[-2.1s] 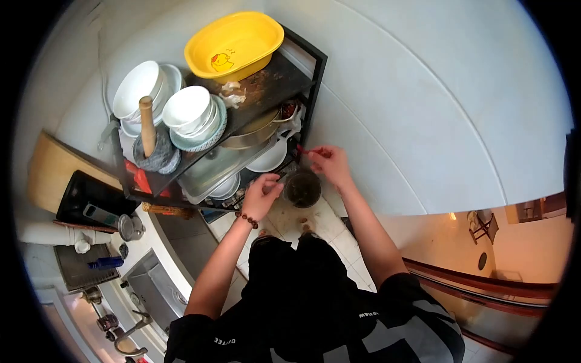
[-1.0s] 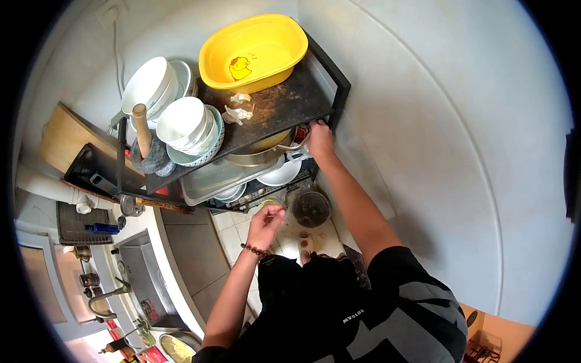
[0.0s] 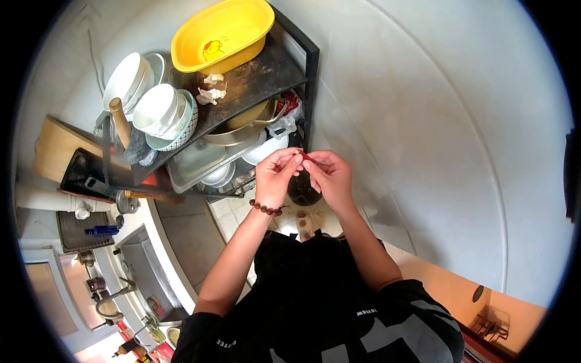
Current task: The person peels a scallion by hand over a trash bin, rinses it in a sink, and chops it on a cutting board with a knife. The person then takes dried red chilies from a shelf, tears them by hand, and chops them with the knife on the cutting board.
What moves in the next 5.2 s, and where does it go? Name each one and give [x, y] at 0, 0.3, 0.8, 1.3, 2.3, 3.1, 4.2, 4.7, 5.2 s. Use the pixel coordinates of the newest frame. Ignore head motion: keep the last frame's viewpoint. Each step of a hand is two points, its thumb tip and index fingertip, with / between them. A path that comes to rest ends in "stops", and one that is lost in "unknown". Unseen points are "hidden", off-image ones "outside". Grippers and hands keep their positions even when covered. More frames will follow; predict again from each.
dried red chilies: [304, 157] [306, 159] [304, 162] [308, 161] [310, 170] [304, 171] [252, 177] [244, 182] [245, 183]
left hand: [298, 158]/[299, 150] [299, 163]/[299, 153] [302, 167]/[302, 158] [304, 167]/[306, 159] [305, 165]/[307, 166] [299, 168]/[305, 170] [251, 180]/[253, 176] [242, 186]/[247, 181] [244, 188]/[248, 183]
right hand: [307, 162]/[307, 158] [315, 159]/[312, 159] [311, 168]/[309, 164] [318, 165]/[311, 163] [314, 174]/[313, 168] [308, 172]/[307, 169] [294, 122]/[291, 114] [287, 107]/[286, 94] [290, 108]/[287, 98]

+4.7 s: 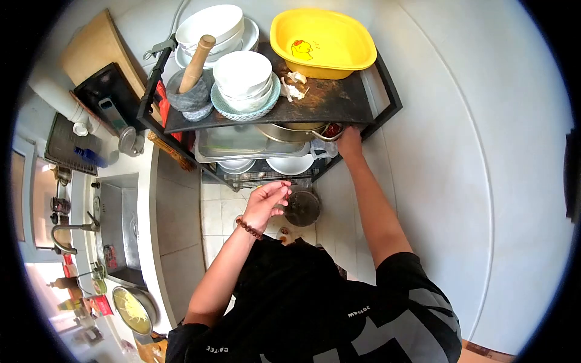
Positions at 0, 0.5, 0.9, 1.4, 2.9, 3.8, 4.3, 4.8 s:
dried red chilies: [288, 184] [287, 186] [291, 185] [266, 195] [159, 356] [151, 355] outside outside
left hand: [285, 188]/[290, 184] [286, 190]/[289, 187] [288, 190]/[292, 185] [262, 193]/[264, 188] [160, 357]/[160, 357] [151, 355]/[153, 353] outside outside
right hand: [339, 135]/[343, 123] [340, 136]/[342, 127] [334, 137]/[340, 131] [298, 179]/[298, 177] [156, 353]/[153, 350] [153, 359]/[152, 358] outside outside

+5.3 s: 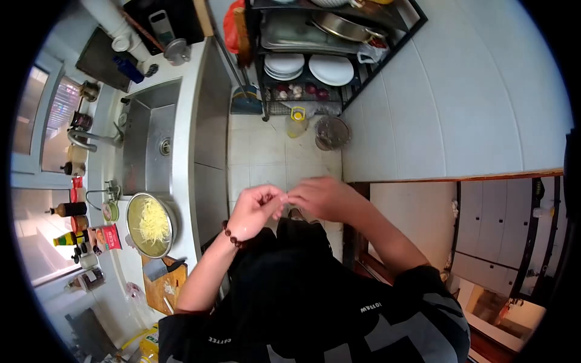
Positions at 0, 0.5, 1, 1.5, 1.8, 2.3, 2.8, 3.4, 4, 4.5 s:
dried red chilies: [284, 196] [337, 138] [317, 127] [308, 143] [300, 149] [234, 191] [184, 270] [171, 291] [175, 286] [171, 278]
left hand: [284, 198]/[286, 202] [339, 138]/[340, 145] [312, 126]/[318, 130] [303, 144]/[308, 144] [295, 152]/[298, 145] [237, 195]/[235, 184] [181, 272]/[177, 267] [173, 293]/[169, 291] [177, 288]/[172, 286] [173, 280]/[170, 279]
right hand: [295, 203]/[293, 198] [345, 142]/[349, 139] [346, 127]/[344, 125] [361, 124]/[363, 119] [314, 136]/[308, 126] [242, 189]/[234, 182] [187, 266]/[183, 262] [171, 275]/[156, 267] [166, 280]/[164, 270] [174, 284]/[170, 275]

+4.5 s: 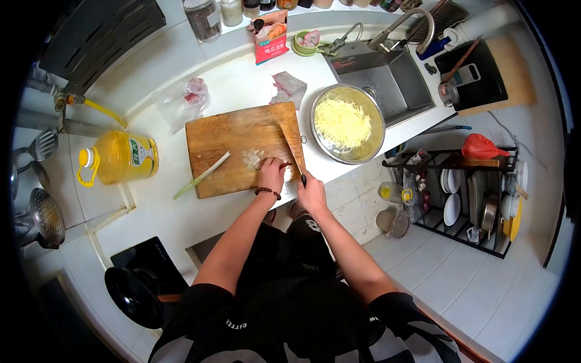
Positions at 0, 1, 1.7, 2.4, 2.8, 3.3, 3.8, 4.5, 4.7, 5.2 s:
cleaver with black handle: [290, 148] [285, 154] [281, 146] [282, 147] [287, 143] [278, 139] [283, 142] [277, 142] [284, 134] [275, 147]
right hand: [301, 182]/[303, 168] [297, 188]/[299, 180] [293, 176]/[293, 172] [296, 176]/[299, 179] [300, 173]/[301, 175] [290, 169]/[292, 171] [294, 175]/[297, 177] [290, 173]/[291, 173] [290, 164]/[293, 168] [288, 177]/[288, 177]

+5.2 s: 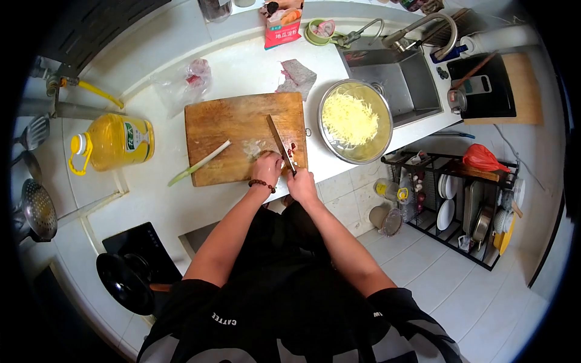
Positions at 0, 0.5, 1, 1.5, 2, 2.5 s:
cleaver with black handle: [278, 139] [299, 138] [302, 142] [278, 130] [293, 145] [287, 138]
left hand: [280, 160]/[279, 159] [270, 156]/[271, 154] [254, 160]/[242, 143] [247, 163]/[236, 146] [244, 166]/[236, 153] [257, 174]/[253, 163]
right hand: [290, 171]/[290, 171] [302, 169]/[304, 177] [303, 173]/[304, 179] [280, 164]/[282, 166] [295, 170]/[294, 178] [291, 169]/[306, 162]

